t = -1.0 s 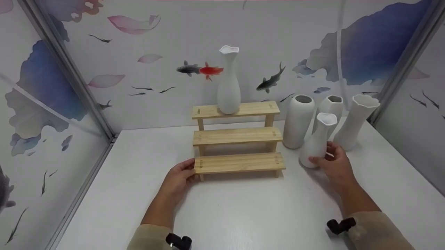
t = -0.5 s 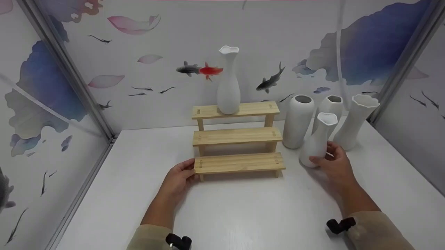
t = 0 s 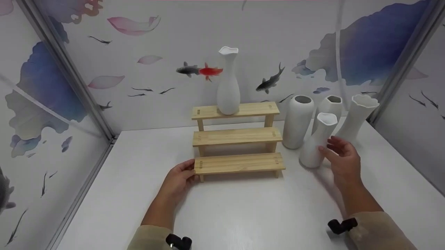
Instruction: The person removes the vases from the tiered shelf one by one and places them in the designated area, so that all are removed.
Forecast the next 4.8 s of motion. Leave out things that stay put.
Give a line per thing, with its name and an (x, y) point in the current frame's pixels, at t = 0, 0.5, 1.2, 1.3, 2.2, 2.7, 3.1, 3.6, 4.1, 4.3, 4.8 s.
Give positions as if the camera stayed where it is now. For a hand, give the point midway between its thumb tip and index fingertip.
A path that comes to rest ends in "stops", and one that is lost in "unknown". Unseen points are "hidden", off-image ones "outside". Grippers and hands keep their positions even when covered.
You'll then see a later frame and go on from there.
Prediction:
white bulbous vase with ruffled rim: (228, 85) (228, 85) (228, 85) (228, 85) (228, 85) (229, 85) (228, 85) (236, 88) (260, 105) (268, 111) (286, 119)
right hand: (326, 141) (316, 138) (284, 137) (279, 136) (245, 101) (235, 93) (231, 92) (239, 95) (261, 111) (269, 118) (286, 125)

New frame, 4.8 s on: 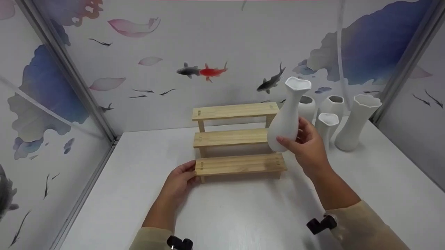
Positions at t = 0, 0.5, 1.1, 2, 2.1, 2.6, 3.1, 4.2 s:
white bulbous vase with ruffled rim: (286, 119) (303, 123) (327, 124) (364, 127) (364, 129) (362, 139) (351, 146) (350, 146)
right hand: (287, 126) (304, 129) (326, 130) (364, 131) (363, 132) (359, 142) (352, 147) (362, 140)

